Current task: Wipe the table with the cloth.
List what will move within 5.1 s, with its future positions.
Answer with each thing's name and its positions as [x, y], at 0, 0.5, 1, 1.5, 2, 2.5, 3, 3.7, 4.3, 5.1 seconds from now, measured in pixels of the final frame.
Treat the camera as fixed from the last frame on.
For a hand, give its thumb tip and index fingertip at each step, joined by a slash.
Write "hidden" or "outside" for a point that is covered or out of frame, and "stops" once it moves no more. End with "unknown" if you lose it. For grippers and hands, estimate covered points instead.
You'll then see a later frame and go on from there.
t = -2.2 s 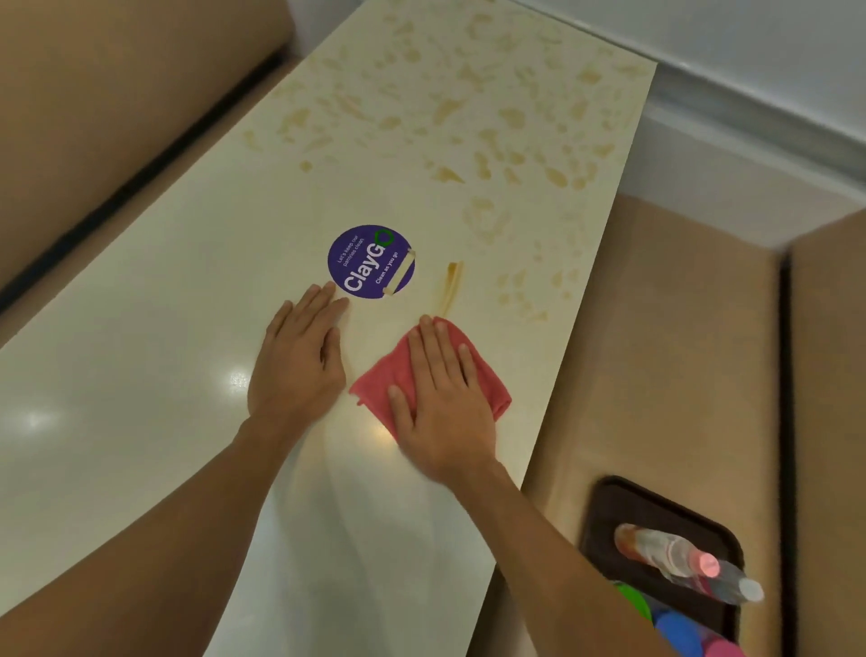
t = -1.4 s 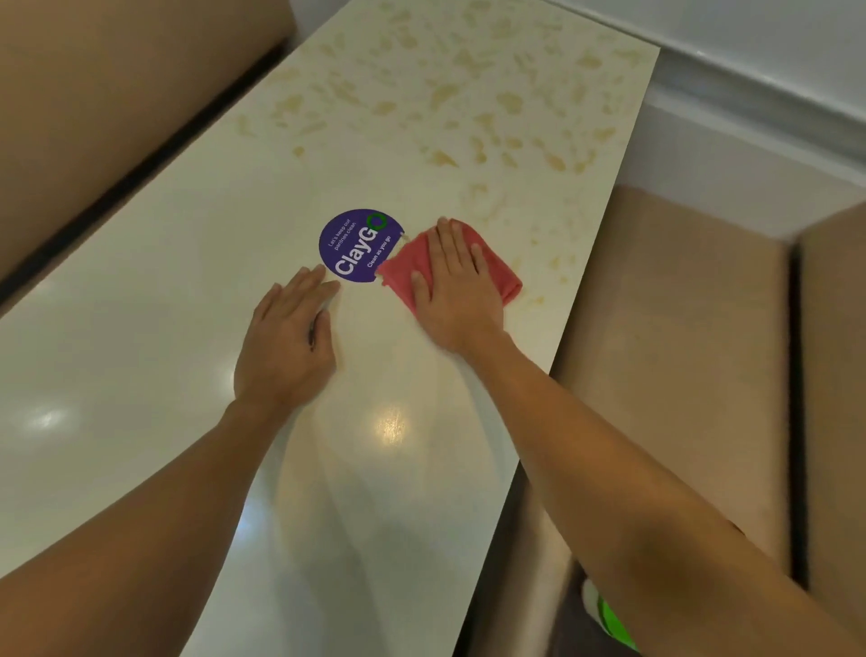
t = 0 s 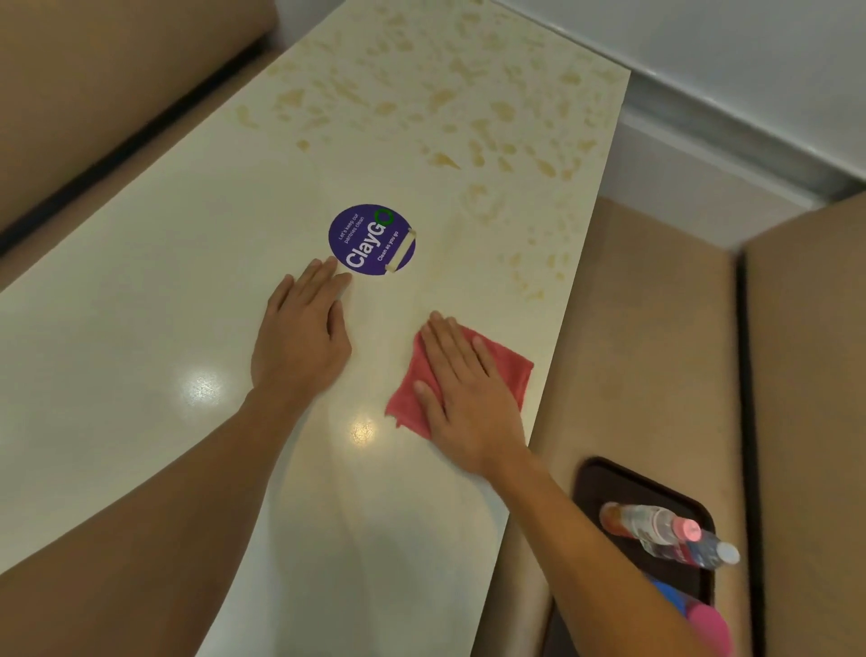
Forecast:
red cleaning cloth: [460, 386] [480, 353] [498, 293] [475, 265] [476, 289] [508, 290] [477, 360] [370, 431] [544, 260] [567, 207]
left hand: [331, 304]/[340, 274] [332, 304]/[341, 274] [333, 303]/[342, 273] [334, 306]/[344, 274] [385, 256]/[385, 232] [389, 258]/[388, 231] [343, 281]/[361, 258] [179, 299]/[210, 278] [422, 225]/[434, 208] [439, 186]/[425, 165]
right hand: [421, 381]/[431, 328] [448, 340]/[464, 294] [468, 267]/[498, 239] [438, 252]/[456, 216] [444, 289]/[438, 245] [474, 294]/[469, 249] [437, 358]/[446, 308] [324, 442]/[319, 379] [521, 240]/[536, 213] [551, 189]/[571, 169]

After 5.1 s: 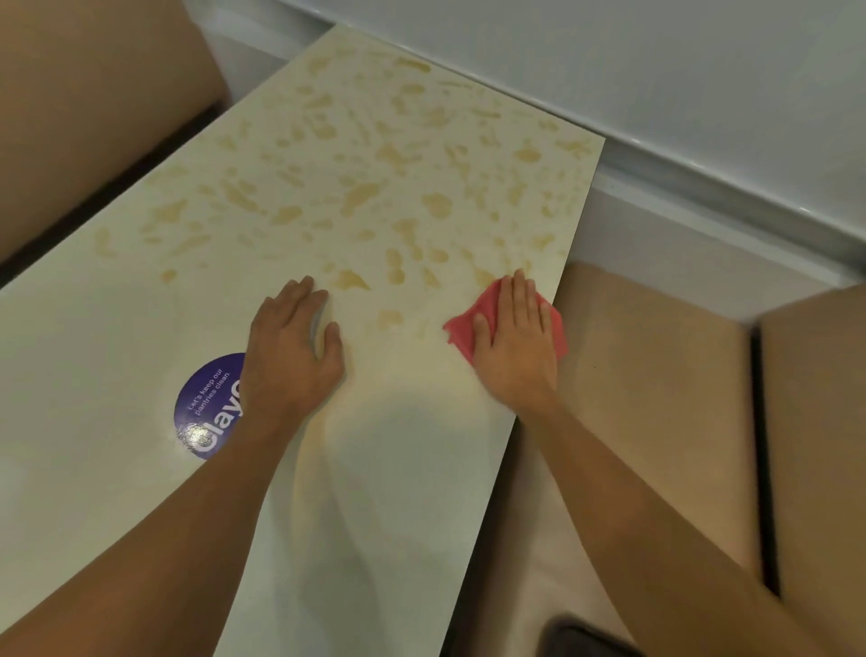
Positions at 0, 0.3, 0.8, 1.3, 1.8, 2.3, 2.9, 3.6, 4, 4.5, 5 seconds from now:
red cleaning cloth: [509, 332] [477, 396] [511, 314] [506, 346] [524, 295] [499, 338] [486, 343] [506, 307] [510, 302] [489, 348] [500, 310]
right hand: [485, 313]/[515, 281] [453, 385]/[485, 341] [494, 303]/[528, 272] [493, 341]/[516, 301] [512, 294]/[534, 262] [476, 319]/[519, 292] [452, 326]/[474, 286] [472, 285]/[502, 254] [469, 286]/[493, 251] [453, 343]/[460, 294] [469, 290]/[497, 254]

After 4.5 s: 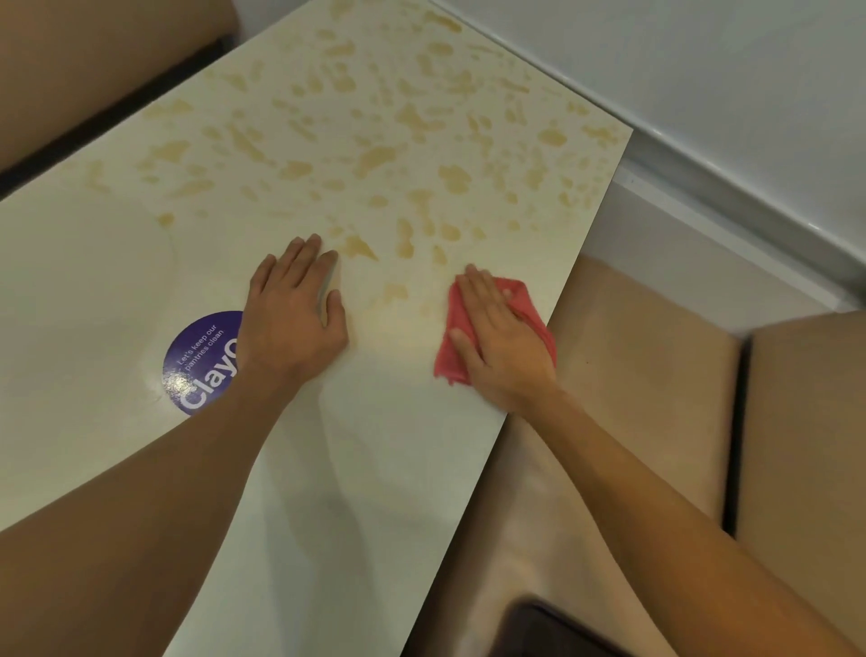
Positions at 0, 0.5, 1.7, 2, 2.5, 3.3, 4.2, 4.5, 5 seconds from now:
red cleaning cloth: [492, 335] [507, 297] [491, 274] [493, 289] [481, 267] [460, 265] [441, 266] [463, 255] [407, 292]
left hand: [332, 292]/[325, 248] [332, 291]/[326, 249] [330, 292]/[324, 249] [328, 291]/[323, 250] [329, 292]/[324, 248] [318, 294]/[321, 252] [319, 293]/[323, 250] [320, 293]/[324, 251] [262, 291]/[288, 258]
right hand: [457, 326]/[469, 276] [479, 273]/[511, 239] [455, 248]/[486, 217] [455, 275]/[471, 233] [443, 239]/[475, 209] [419, 240]/[449, 207] [399, 254]/[413, 212] [423, 230]/[452, 198] [361, 277]/[382, 232]

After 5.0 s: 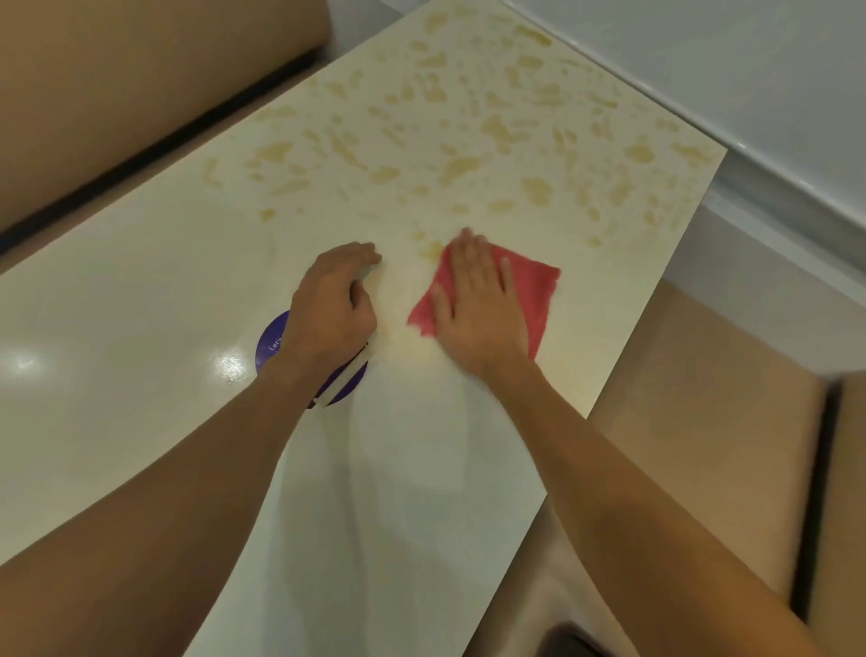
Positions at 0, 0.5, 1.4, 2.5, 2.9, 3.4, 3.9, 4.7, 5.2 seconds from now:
red cleaning cloth: [484, 301] [459, 380] [456, 372] [484, 254] [489, 248] [470, 268] [477, 285] [468, 277] [507, 245]
left hand: [349, 288]/[375, 258] [340, 292]/[371, 270] [341, 283]/[368, 265] [353, 280]/[356, 241] stops
right hand: [443, 282]/[465, 239] [404, 386]/[424, 322] [404, 373]/[431, 309] [441, 230]/[483, 200] [446, 223]/[486, 195] [425, 260]/[444, 213] [435, 284]/[445, 232] [427, 274]/[437, 226] [470, 219]/[503, 187]

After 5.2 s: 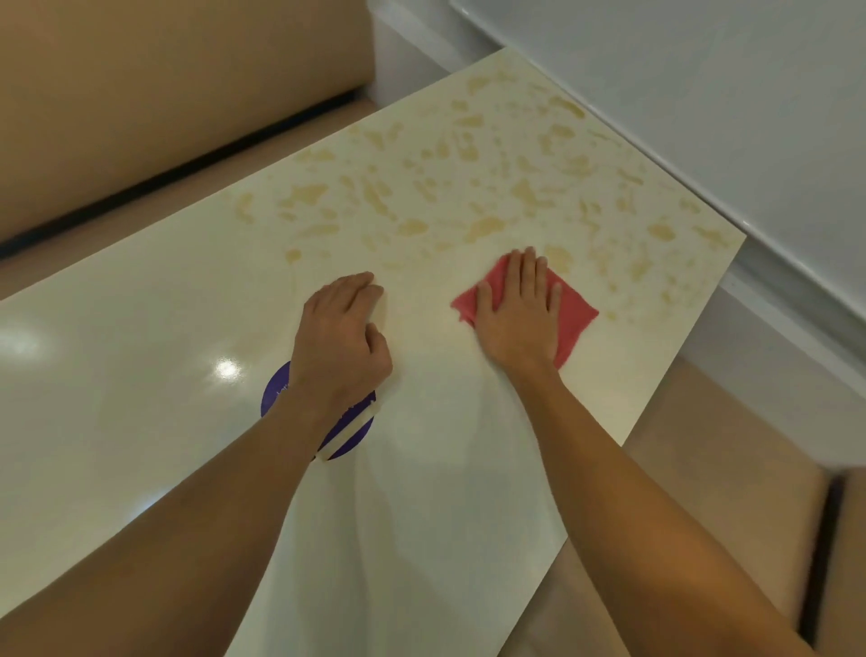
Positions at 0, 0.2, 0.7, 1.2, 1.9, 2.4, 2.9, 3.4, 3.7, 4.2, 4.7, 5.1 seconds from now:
red cleaning cloth: [525, 310] [480, 309] [506, 314] [498, 286] [472, 335] [425, 318] [252, 307] [231, 277] [235, 287] [203, 280] [213, 244] [233, 233]
left hand: [363, 332]/[373, 296] [367, 330]/[376, 293] [369, 326]/[375, 290] [368, 326]/[371, 290] [472, 340]/[474, 308] [460, 294]/[414, 257] [304, 281]/[259, 239] [267, 245]/[220, 216] [283, 271]/[237, 232] [260, 271]/[223, 220] [270, 220]/[225, 182] [285, 206]/[240, 170]
right hand: [491, 282]/[527, 253] [439, 302]/[458, 254] [467, 299]/[493, 257] [462, 264]/[490, 231] [532, 311]/[529, 277] [536, 283]/[544, 250] [478, 288]/[485, 254] [460, 270]/[480, 238] stops

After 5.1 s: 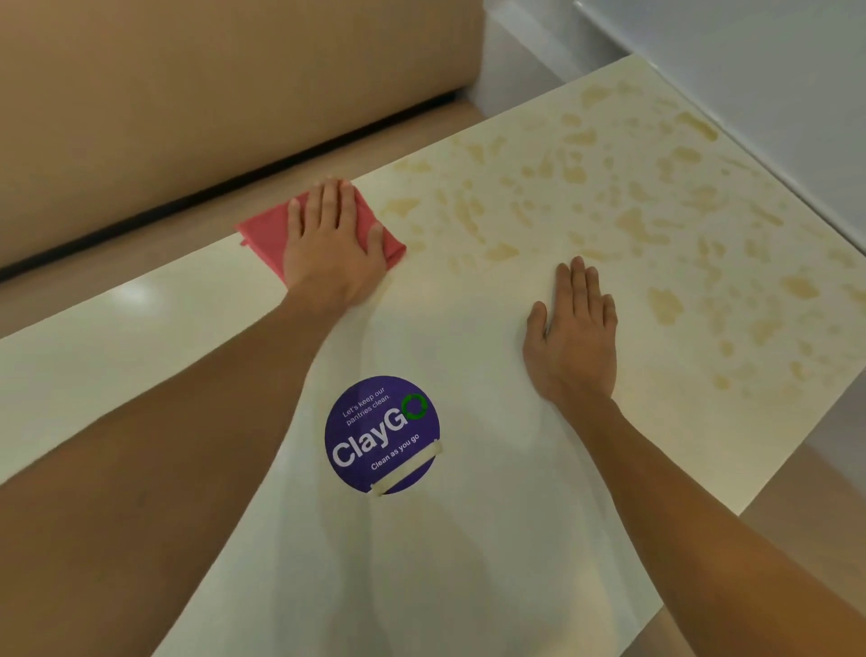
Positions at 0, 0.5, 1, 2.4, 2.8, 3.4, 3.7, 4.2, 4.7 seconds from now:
red cleaning cloth: [323, 242] [352, 266] [334, 278] [395, 261] [415, 274] [365, 238] [365, 255] [370, 211] [397, 231]
left hand: [376, 221]/[338, 180] [405, 257]/[381, 209] [390, 275]/[372, 224] [450, 251]/[415, 204] [472, 266]/[433, 216] [422, 231]/[387, 183] [417, 257]/[402, 204] [417, 193]/[394, 153] [449, 231]/[440, 185]

